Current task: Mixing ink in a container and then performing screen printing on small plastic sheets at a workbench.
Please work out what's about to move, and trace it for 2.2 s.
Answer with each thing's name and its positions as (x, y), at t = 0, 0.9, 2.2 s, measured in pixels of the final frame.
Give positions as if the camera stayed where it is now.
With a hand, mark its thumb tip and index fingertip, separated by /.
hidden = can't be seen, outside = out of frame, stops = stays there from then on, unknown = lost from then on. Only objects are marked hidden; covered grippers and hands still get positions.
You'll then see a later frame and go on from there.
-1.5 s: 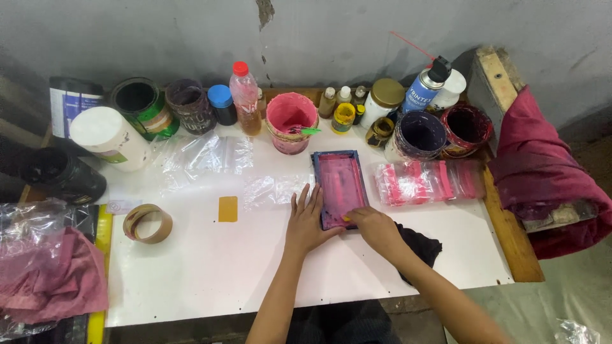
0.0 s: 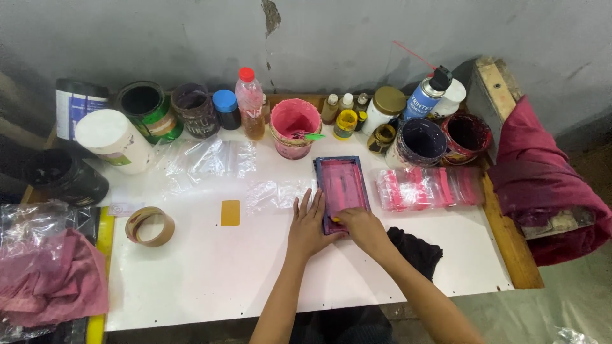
small yellow squeegee: (337, 219) (341, 178) (329, 183)
right hand: (345, 221)/(335, 219) (344, 177)/(337, 175) (333, 184)/(325, 182)

